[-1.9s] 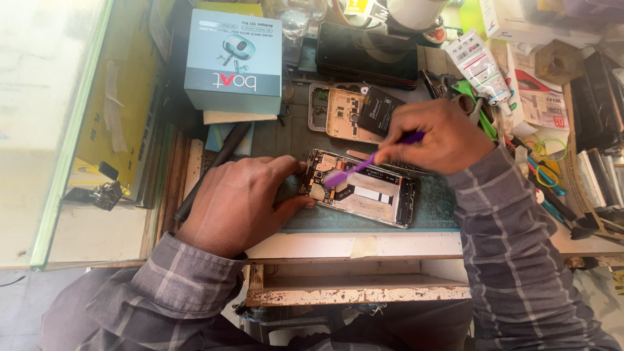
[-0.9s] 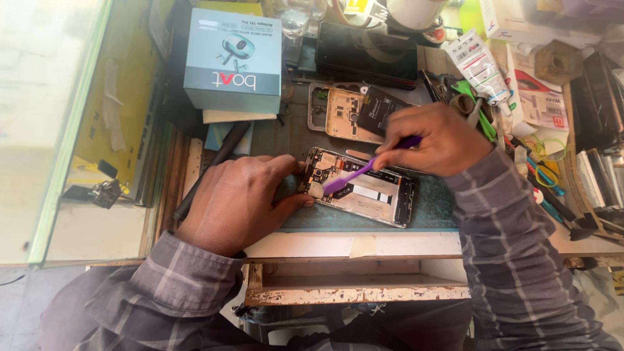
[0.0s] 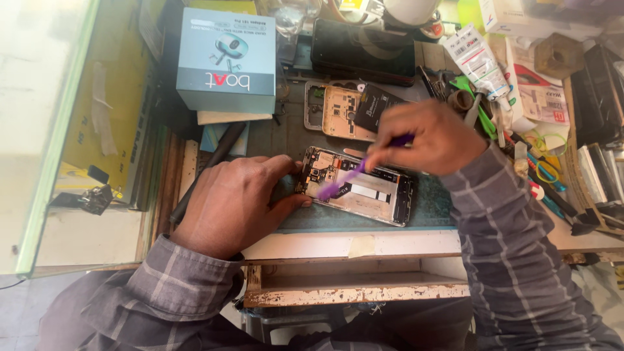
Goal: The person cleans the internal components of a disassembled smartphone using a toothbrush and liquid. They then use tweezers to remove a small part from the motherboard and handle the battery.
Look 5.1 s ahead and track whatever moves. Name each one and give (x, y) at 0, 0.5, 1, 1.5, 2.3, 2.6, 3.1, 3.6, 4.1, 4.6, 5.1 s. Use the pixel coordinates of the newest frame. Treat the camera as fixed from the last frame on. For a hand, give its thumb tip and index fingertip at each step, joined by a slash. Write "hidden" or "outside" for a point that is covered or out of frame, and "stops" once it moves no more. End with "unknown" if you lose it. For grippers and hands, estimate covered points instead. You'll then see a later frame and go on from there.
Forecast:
purple toothbrush: (365, 167) (358, 167) (357, 162) (356, 170) (356, 167) (357, 164) (354, 167) (354, 163) (370, 157) (380, 149) (379, 149)
right hand: (372, 163)/(378, 159) (365, 167)/(372, 159) (366, 162)/(371, 156) (366, 172)/(373, 161) (365, 168)/(375, 155) (366, 166)/(374, 155) (363, 169)/(373, 157) (362, 165)/(369, 157) (376, 157)/(380, 155) (386, 150)/(393, 145) (385, 146)/(395, 142)

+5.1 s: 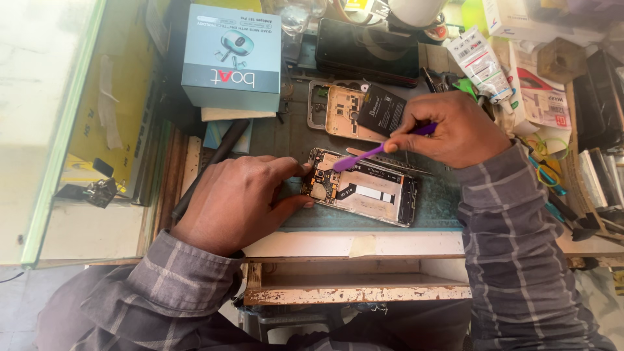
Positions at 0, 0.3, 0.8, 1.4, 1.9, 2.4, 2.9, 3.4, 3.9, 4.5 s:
purple toothbrush: (385, 147) (385, 145) (378, 140) (367, 156) (367, 153) (376, 153) (505, 63) (482, 79) (489, 86) (489, 86)
perforated metal tweezers: (391, 162) (391, 162) (391, 162) (391, 162) (391, 162) (391, 162) (391, 162) (391, 162) (391, 162) (406, 121)
right hand: (390, 145)/(400, 142) (392, 142)/(402, 141) (384, 139)/(395, 135) (371, 156)/(378, 154) (372, 155)/(382, 150) (379, 156)/(389, 150) (503, 71)/(520, 70) (462, 93)/(468, 91) (425, 157)/(424, 152) (419, 146)/(423, 136)

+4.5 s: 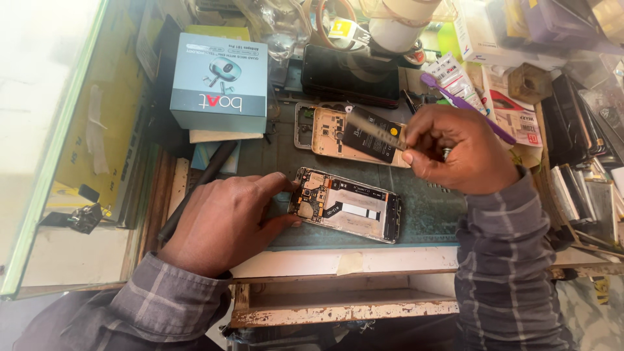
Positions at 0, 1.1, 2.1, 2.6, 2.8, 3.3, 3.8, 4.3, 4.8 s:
perforated metal tweezers: (390, 137) (363, 158) (365, 161) (370, 166) (377, 170) (379, 177) (382, 191) (376, 181) (377, 187)
left hand: (293, 224)/(292, 183) (305, 228)/(300, 156) (304, 228)/(295, 163) (304, 228)/(296, 164) (305, 227)/(294, 164) (303, 226)/(293, 164) stops
right hand: (403, 161)/(407, 151) (335, 185)/(336, 172) (336, 191)/(339, 179) (338, 192)/(345, 181) (340, 194)/(349, 184) (344, 200)/(345, 186) (348, 205)/(343, 189) (343, 199)/(343, 191) (343, 208)/(342, 192)

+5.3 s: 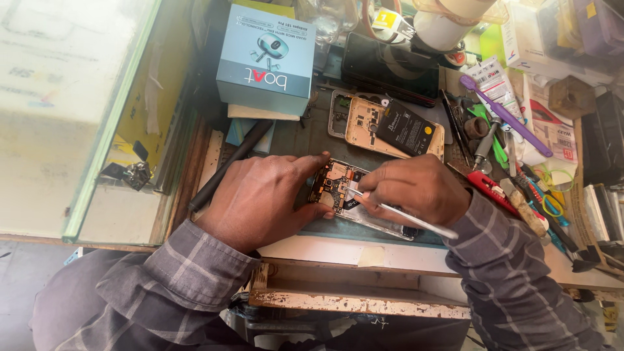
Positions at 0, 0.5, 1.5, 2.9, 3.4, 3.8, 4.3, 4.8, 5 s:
perforated metal tweezers: (402, 214) (394, 227) (421, 196) (407, 195) (413, 189) (405, 166) stops
left hand: (327, 213)/(327, 154) (328, 211)/(326, 155) (326, 214)/(327, 150) (177, 112)/(161, 106) (265, 184)/(242, 150) (323, 191)/(312, 177) (319, 193)/(305, 181) stops
right hand: (364, 205)/(377, 199) (362, 214)/(368, 206) (374, 194)/(393, 190) (364, 195)/(361, 181) (372, 188)/(368, 177) (367, 181)/(366, 174) (364, 185)/(364, 174) stops

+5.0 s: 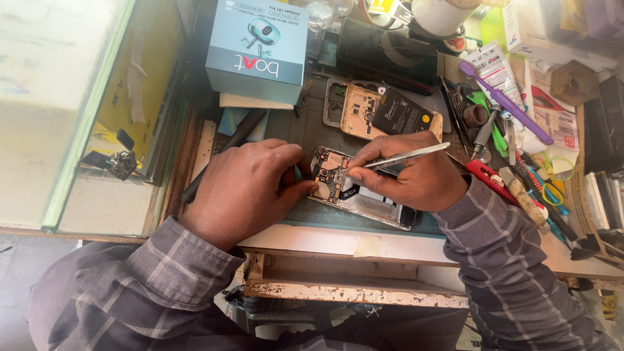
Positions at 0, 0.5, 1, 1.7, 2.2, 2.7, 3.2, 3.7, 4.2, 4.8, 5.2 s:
perforated metal tweezers: (397, 159) (398, 157) (397, 159) (394, 157) (396, 157) (396, 159) (405, 156) (406, 169) (415, 152) (399, 162) (399, 163)
left hand: (312, 188)/(298, 174) (312, 189)/(300, 174) (312, 188)/(298, 174) (311, 188)/(297, 174) (310, 189)/(297, 175) (310, 188)/(298, 174) (310, 189)/(298, 174) (332, 184)/(328, 172) (299, 150)/(280, 156) (302, 180)/(296, 165) (301, 180)/(295, 166)
right hand: (357, 177)/(357, 167) (357, 177)/(357, 166) (356, 180)/(356, 169) (356, 176)/(356, 167) (357, 179)/(355, 169) (356, 179)/(356, 168) (363, 170)/(364, 161) (365, 191)/(361, 168) (369, 166)/(371, 155) (356, 175)/(359, 169) (355, 177)/(357, 167)

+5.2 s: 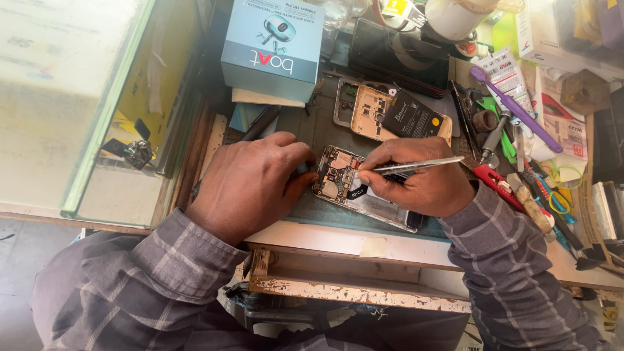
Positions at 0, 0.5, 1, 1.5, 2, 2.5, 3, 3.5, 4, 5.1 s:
perforated metal tweezers: (409, 166) (404, 158) (400, 159) (406, 144) (397, 138) (393, 134) (380, 119) (372, 115) (374, 114) (401, 143)
left hand: (311, 178)/(305, 164) (310, 179)/(307, 162) (309, 177)/(306, 162) (309, 177)/(304, 162) (310, 177)/(301, 163) (309, 177)/(300, 161) (308, 177)/(300, 162) (307, 176)/(298, 161) (307, 175)/(300, 162) (335, 181)/(325, 175)
right hand: (364, 177)/(367, 168) (364, 179)/(370, 159) (364, 177)/(380, 144) (371, 164)/(375, 149) (362, 164)/(369, 146) (358, 164)/(364, 149) (353, 162)/(353, 84) (351, 158)/(352, 88) (352, 156)/(348, 92) (360, 171)/(355, 149)

